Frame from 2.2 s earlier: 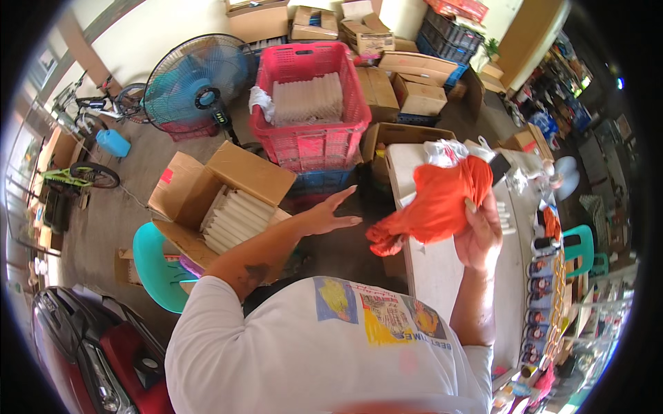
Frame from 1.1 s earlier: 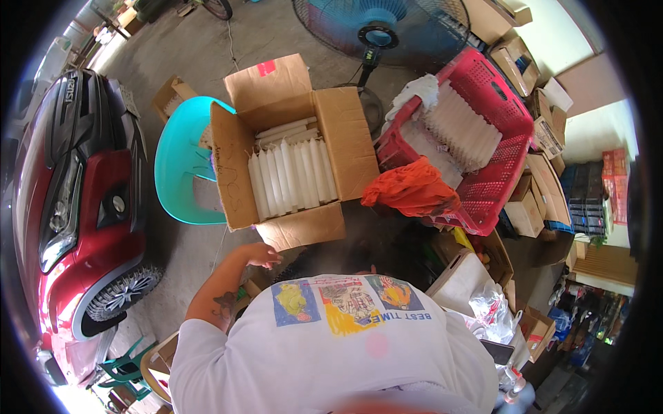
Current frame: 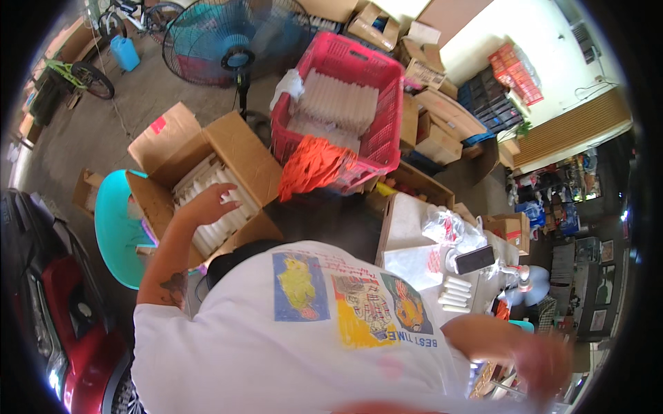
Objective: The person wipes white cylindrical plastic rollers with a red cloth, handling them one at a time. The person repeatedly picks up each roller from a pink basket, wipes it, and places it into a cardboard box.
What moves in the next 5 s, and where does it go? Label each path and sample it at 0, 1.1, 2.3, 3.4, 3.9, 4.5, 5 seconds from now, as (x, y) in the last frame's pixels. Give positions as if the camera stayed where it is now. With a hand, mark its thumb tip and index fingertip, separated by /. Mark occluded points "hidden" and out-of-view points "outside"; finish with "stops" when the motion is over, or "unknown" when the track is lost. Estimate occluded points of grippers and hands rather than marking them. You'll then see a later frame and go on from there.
red-orange cloth: (314, 166) (314, 166) (314, 166) (314, 166) (314, 166) (319, 169) (354, 86)
left hand: (238, 206)/(233, 189) (234, 209)/(226, 198) (230, 198)/(223, 184) (248, 173)/(241, 159) (250, 164)/(242, 152) (317, 168)/(306, 169) (296, 49)/(300, 50)
right hand: (453, 340)/(448, 318) (491, 371)/(532, 357) (507, 383)/(490, 409) (501, 159)/(500, 155) (503, 135)/(500, 134) (335, 173)/(331, 178) (456, 80)/(447, 76)

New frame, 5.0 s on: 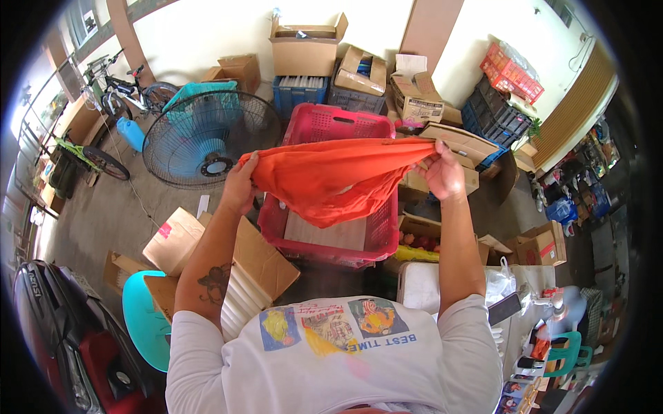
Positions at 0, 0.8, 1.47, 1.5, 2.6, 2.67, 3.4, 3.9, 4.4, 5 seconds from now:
red-orange cloth: (331, 178) (374, 154) (348, 180) (349, 178) (399, 170) (381, 180) (364, 181) (321, 171) (399, 201) (417, 219)
left hand: (258, 159)/(265, 156) (356, 157)/(360, 160) (329, 130)/(346, 126) (328, 122)/(345, 118) (311, 175)/(316, 170) (293, 158)/(296, 148) (347, 103)/(363, 127) (330, 139)/(326, 119) (386, 237)/(387, 221) (371, 185)/(358, 178)
right hand: (440, 140)/(430, 137) (384, 91)/(382, 74) (382, 145)/(374, 147) (376, 151)/(369, 153) (486, 82)/(489, 92) (481, 108)/(483, 116) (409, 126)/(401, 129) (366, 217)/(355, 199) (385, 196)/(386, 176) (416, 218)/(415, 209)

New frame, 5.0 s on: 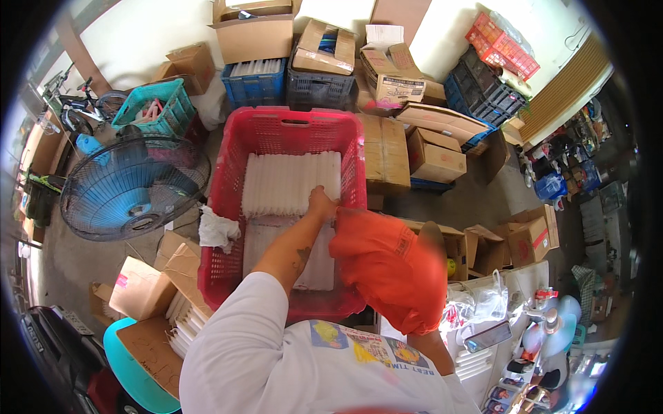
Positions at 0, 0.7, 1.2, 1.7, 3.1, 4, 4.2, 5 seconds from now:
red-orange cloth: (392, 267) (357, 247) (287, 227) (320, 246) (328, 219) (281, 255) (278, 274) (332, 259)
pair of white candle-like rollers: (329, 184) (312, 190) (248, 261) (292, 192) (273, 240) (296, 202) (241, 214) (192, 357)
left hand: (337, 199)/(321, 189) (310, 227)/(302, 216) (245, 293)/(244, 278) (262, 221)/(244, 194) (274, 282)/(273, 263) (240, 227)/(261, 214) (251, 244)/(258, 221) (192, 344)/(174, 342)
right hand: (388, 278)/(388, 263) (331, 243)/(331, 230) (257, 221)/(257, 211) (293, 236)/(297, 225) (295, 213)/(291, 204) (257, 244)/(254, 237) (254, 260)/(248, 261) (327, 231)/(313, 220)

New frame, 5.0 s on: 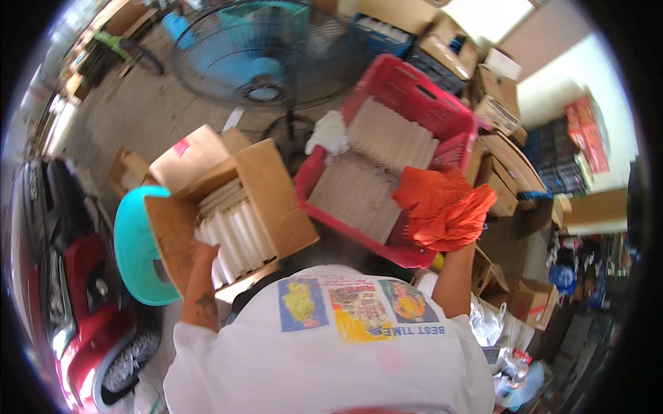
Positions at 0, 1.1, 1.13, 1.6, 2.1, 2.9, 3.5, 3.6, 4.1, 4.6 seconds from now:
red-orange cloth: (443, 207) (436, 218) (435, 215) (414, 165) (392, 193) (418, 173) (403, 176) (397, 167) (421, 157) (444, 181)
pair of white candle-like rollers: hidden (406, 148) (407, 150) (388, 174) (387, 133) (390, 189) (381, 183) (380, 185) (277, 190) (211, 200)
left hand: (217, 241)/(198, 232) (402, 166)/(396, 166) (403, 171)/(397, 170) (367, 192)/(368, 180) (414, 172)/(413, 169) (367, 220)/(367, 215) (362, 211)/(365, 209) (368, 214)/(370, 212) (273, 235)/(268, 223) (211, 218)/(196, 202)
right hand: (454, 183)/(442, 170) (430, 198)/(420, 188) (428, 193)/(418, 183) (411, 149)/(419, 141) (386, 181)/(397, 166) (410, 152)/(414, 150) (427, 161)/(420, 148) (429, 156)/(426, 146) (460, 147)/(449, 137) (474, 168)/(464, 157)

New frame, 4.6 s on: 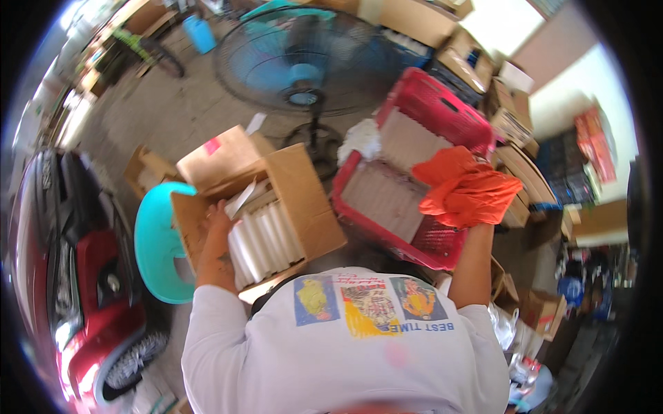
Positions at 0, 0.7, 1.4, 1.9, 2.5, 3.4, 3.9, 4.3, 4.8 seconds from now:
red-orange cloth: (466, 189) (456, 200) (444, 222) (442, 178) (439, 191) (446, 190) (443, 161) (472, 184) (431, 171)
pair of white candle-like rollers: hidden hidden (436, 163) (435, 157) (435, 146) (433, 138) (430, 186) (439, 177) (412, 177)
left hand: (238, 219)/(222, 202) (444, 212)/(434, 202) (430, 173)/(423, 163) (431, 202)/(441, 186) (437, 179)/(428, 161) (433, 163)/(429, 156) (420, 209)/(420, 195) (431, 200)/(431, 201) (400, 148)/(403, 152)
right hand: (494, 177)/(484, 167) (458, 187)/(449, 177) (436, 210)/(433, 203) (444, 168)/(456, 168) (465, 182)/(451, 183) (451, 184)/(462, 169) (465, 153)/(453, 146) (483, 169)/(467, 152) (461, 168)/(447, 149)

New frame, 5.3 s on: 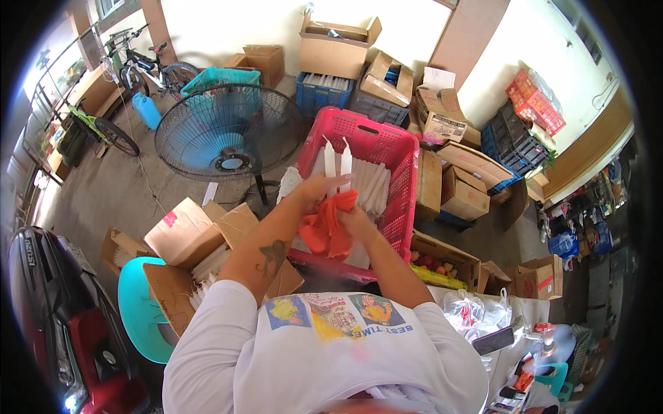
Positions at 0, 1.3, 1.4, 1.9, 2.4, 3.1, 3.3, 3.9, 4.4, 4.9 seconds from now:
red-orange cloth: (328, 226) (375, 235) (378, 232) (385, 230) (363, 206) (344, 234) (359, 229) (366, 192) (391, 187) (356, 192)
pair of white candle-like rollers: hidden hidden hidden (376, 185) (362, 184) (332, 181) (330, 165) (344, 207) (353, 186) (344, 203)
left hand: (346, 179)/(349, 181) (337, 199)/(329, 182) (352, 200)/(343, 187) (370, 198)/(363, 190) (353, 228)/(349, 218) (350, 198)/(341, 180) (345, 193)/(343, 190) (344, 225)/(346, 214) (353, 218)/(358, 212) (314, 175)/(325, 180)
right hand: (334, 210)/(330, 204) (401, 216)/(383, 214) (402, 216)/(382, 214) (405, 217)/(385, 212) (366, 197)/(372, 194) (365, 201)/(359, 203) (369, 207)/(366, 207) (358, 165)/(365, 168) (406, 163)/(382, 159) (378, 171)/(376, 172)

